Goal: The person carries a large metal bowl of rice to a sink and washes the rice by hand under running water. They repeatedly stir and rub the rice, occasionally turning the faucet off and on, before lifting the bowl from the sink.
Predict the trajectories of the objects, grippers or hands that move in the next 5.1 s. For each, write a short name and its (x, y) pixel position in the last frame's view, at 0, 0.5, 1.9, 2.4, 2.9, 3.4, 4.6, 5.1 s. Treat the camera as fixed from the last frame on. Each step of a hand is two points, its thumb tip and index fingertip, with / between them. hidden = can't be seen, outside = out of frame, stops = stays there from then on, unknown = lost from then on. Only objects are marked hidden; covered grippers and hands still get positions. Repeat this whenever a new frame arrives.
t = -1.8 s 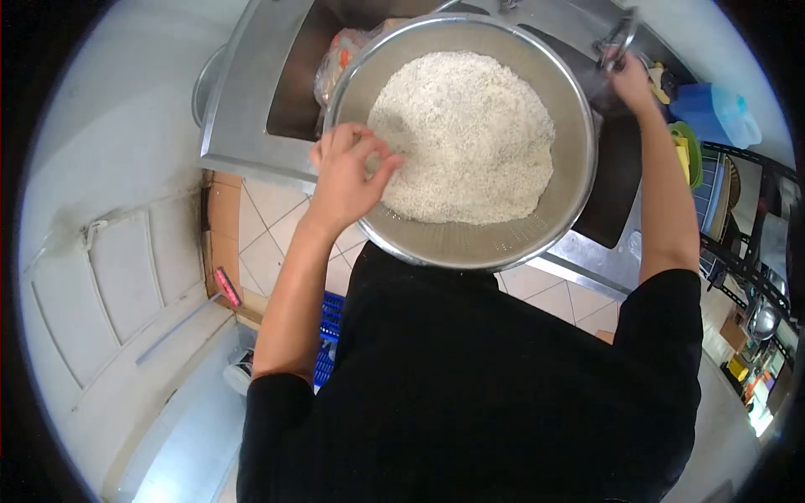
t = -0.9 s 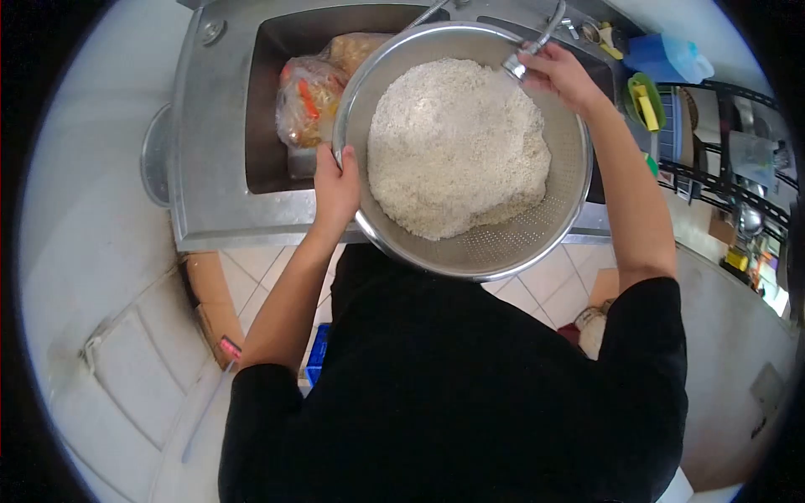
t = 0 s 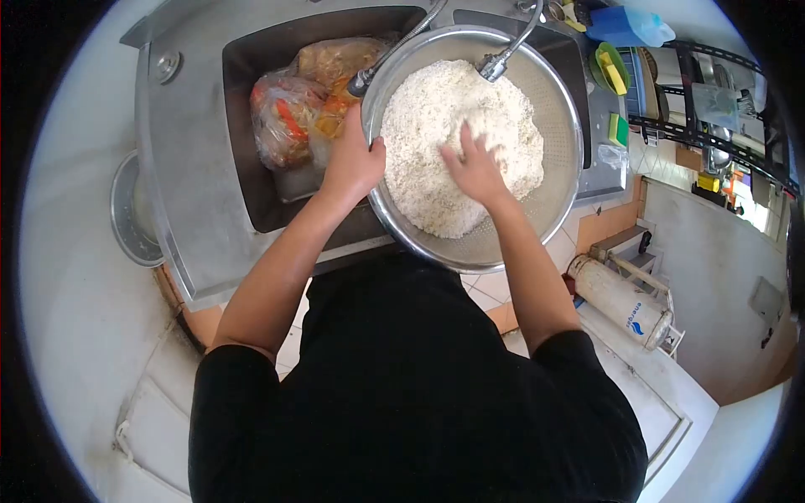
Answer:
left hand: (379, 134)/(364, 100) (380, 131)/(366, 107) (376, 141)/(356, 123) (373, 142)/(354, 122) (378, 140)/(365, 122) (378, 143)/(367, 129) (375, 146)/(359, 129) (376, 141)/(358, 128)
right hand: (443, 147)/(467, 124) (441, 154)/(457, 134) (440, 154)/(440, 138) (482, 205)/(470, 191) (442, 222)/(431, 203) (460, 154)/(446, 153) (577, 123)/(578, 120) (515, 48)/(509, 52)

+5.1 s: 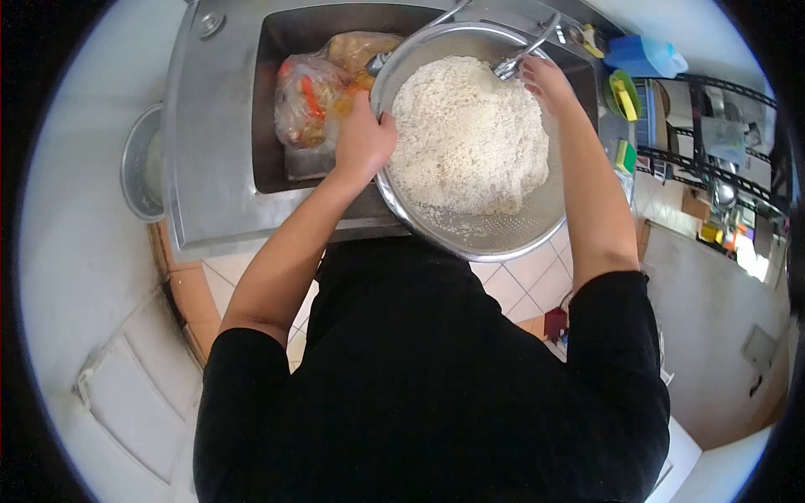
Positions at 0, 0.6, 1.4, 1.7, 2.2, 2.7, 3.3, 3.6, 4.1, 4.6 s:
large metal colander of rice: (474, 141) (486, 148) (492, 153) (493, 159) (506, 156) (512, 151) (518, 145) (521, 141) (519, 132) (519, 123)
flexible chrome faucet spout: (533, 47) (560, 49) (559, 31) (542, 71) hidden hidden hidden hidden hidden (558, 40)
left hand: (387, 111)/(373, 98) (458, 109)/(452, 115) (392, 177)/(367, 167) (391, 176)/(360, 167) (404, 119)/(376, 106) unknown
right hand: (529, 54)/(523, 58) (553, 45)/(546, 40) (539, 44)/(526, 42) (547, 64)/(532, 57) (555, 49)/(541, 48) unknown

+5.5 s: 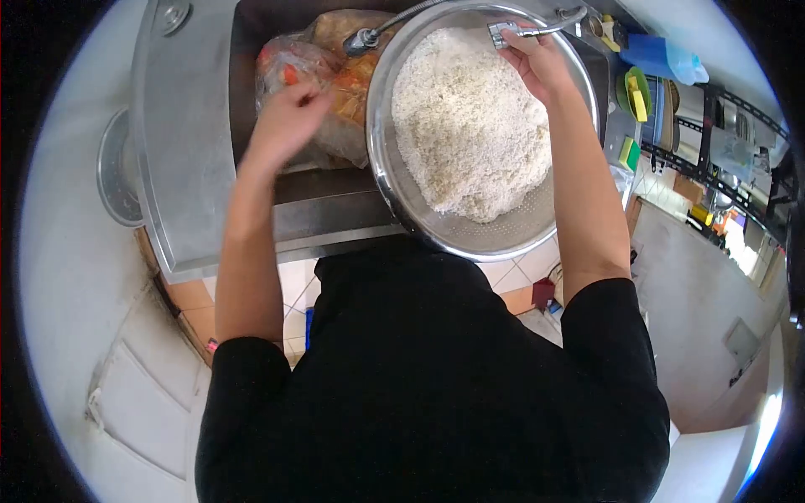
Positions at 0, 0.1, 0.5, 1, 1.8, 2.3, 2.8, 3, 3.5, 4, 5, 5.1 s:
large metal colander of rice: (482, 130) (482, 130) (482, 130) (487, 132) (501, 130) (494, 127) (472, 126) (474, 125) (723, 139) (608, 156) (616, 131) (612, 157)
flexible chrome faucet spout: (541, 30) (538, 31) (547, 37) (594, 53) (591, 58) (591, 58) (591, 58) (591, 58) hidden hidden hidden hidden
left hand: (321, 93)/(318, 103) (300, 109)/(303, 114) (329, 105)/(321, 113) (401, 160)/(369, 138) (407, 193)/(366, 179) (408, 192)/(374, 188) (381, 152)/(367, 152) (385, 91)/(371, 82) unknown
right hand: (508, 34)/(516, 24) (508, 33)/(515, 23) (527, 41)/(534, 31) (576, 72)/(576, 56) (603, 75)/(592, 61) (563, 4)/(564, 11) (596, 163)/(577, 160) (586, 168)/(576, 159) (768, 325)/(764, 295) (703, 233)/(686, 215) (701, 225)/(682, 207) (711, 230)/(698, 208)

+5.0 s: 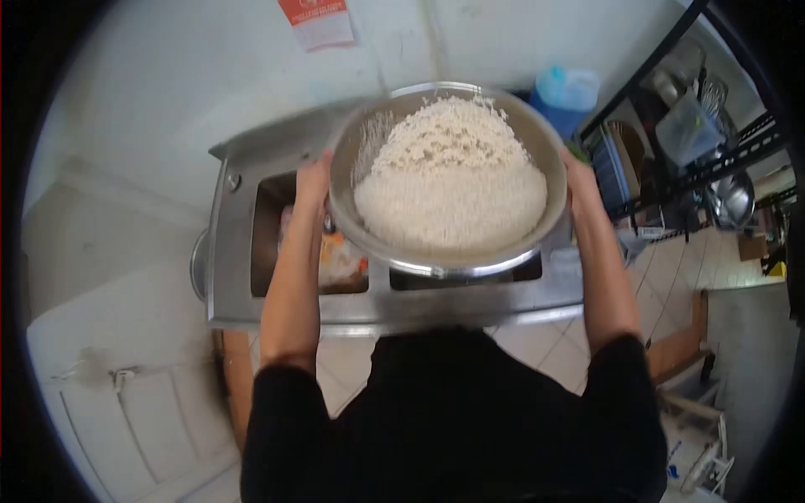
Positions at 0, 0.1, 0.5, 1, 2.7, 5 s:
large metal colander of rice: (448, 180) (449, 192) (431, 213) (406, 222) (444, 146) (476, 178)
left hand: (322, 173)/(330, 185) (318, 173)/(328, 182) (326, 183)/(332, 194) (300, 182)/(312, 192) (276, 107)/(290, 107) (334, 154)/(346, 167)
right hand: (579, 196)/(563, 200) (584, 187)/(564, 184) (549, 196)/(539, 201) (547, 211)/(538, 215) (636, 154)/(620, 153) (611, 189)/(597, 181)

